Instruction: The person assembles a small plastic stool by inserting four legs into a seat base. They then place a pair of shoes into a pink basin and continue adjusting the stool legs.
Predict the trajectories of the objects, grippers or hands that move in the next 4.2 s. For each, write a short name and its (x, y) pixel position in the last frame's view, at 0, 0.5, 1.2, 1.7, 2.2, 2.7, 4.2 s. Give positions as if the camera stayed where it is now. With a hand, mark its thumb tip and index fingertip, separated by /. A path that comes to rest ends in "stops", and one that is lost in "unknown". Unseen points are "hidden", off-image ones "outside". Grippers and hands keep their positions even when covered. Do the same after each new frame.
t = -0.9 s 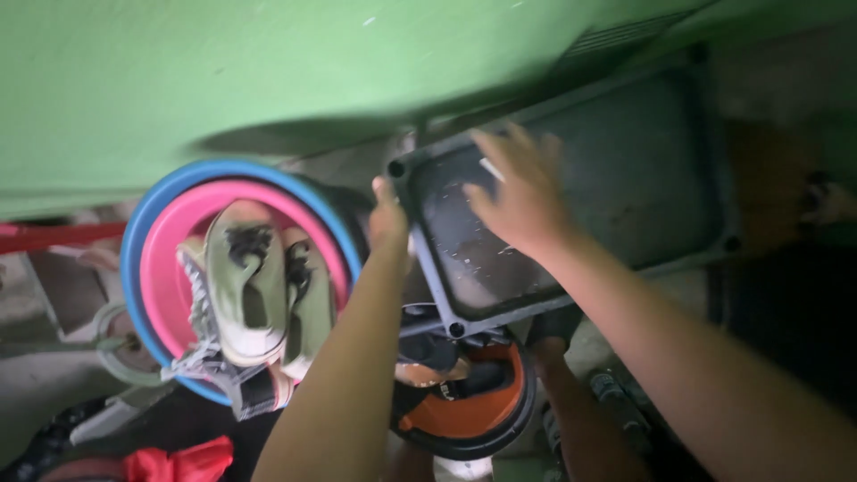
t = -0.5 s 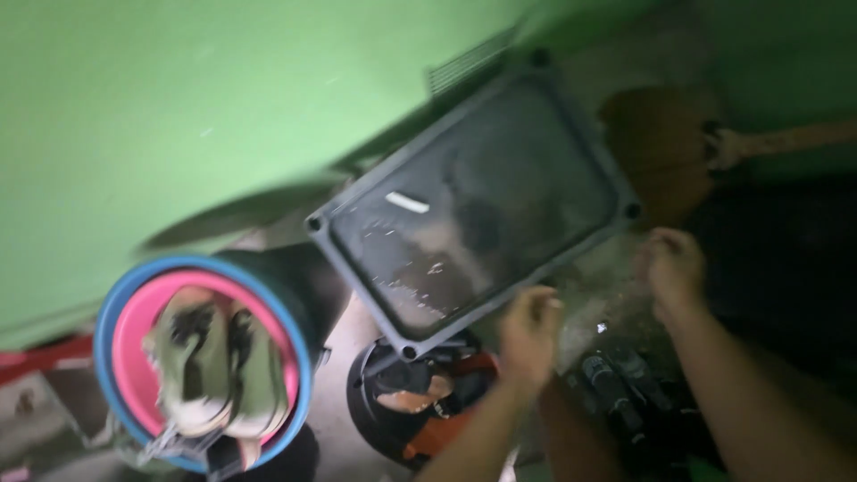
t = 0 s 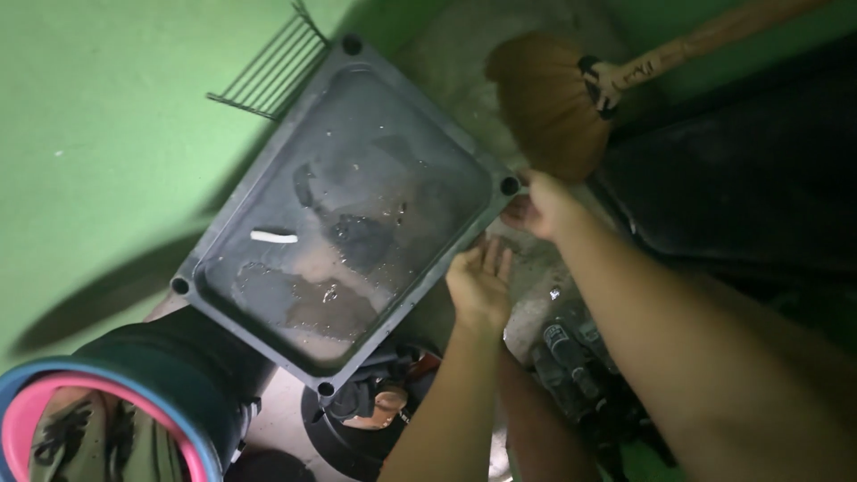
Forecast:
gray rectangular plastic tray: (345, 221) (350, 215) (347, 227) (350, 240) (343, 230) (341, 232) (363, 216)
left hand: (474, 250)/(479, 233) (469, 233)/(476, 215) (473, 229)/(489, 214) (489, 229)/(486, 232) (404, 60)/(346, 48) (388, 53)/(352, 43) (299, 332)/(249, 343)
right hand: (523, 172)/(508, 181) (501, 163)/(479, 166) (502, 175)/(488, 182) (508, 179)/(491, 189) (500, 182)/(508, 169) (393, 62)/(367, 60) (442, 118)/(447, 120)

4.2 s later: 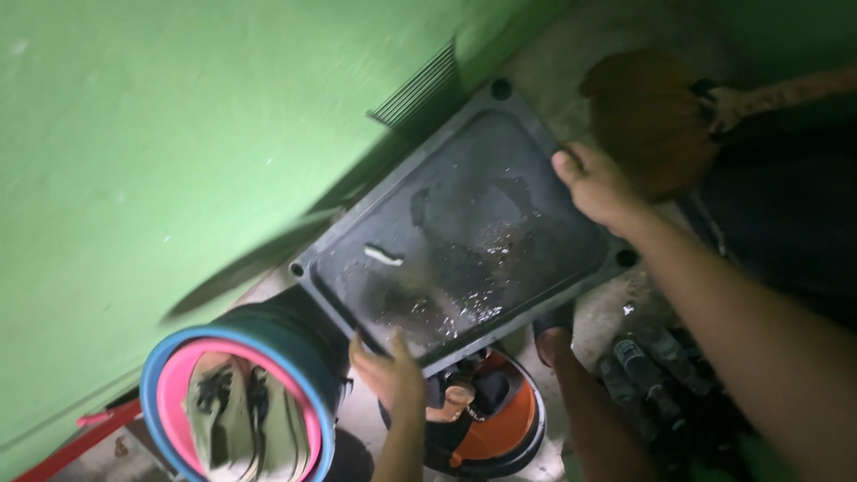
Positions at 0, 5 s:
gray rectangular plastic tray: (462, 234) (670, 402)
left hand: (396, 329)/(354, 331) outside/(366, 477)
right hand: (556, 156)/(556, 154) (799, 364)/(776, 324)

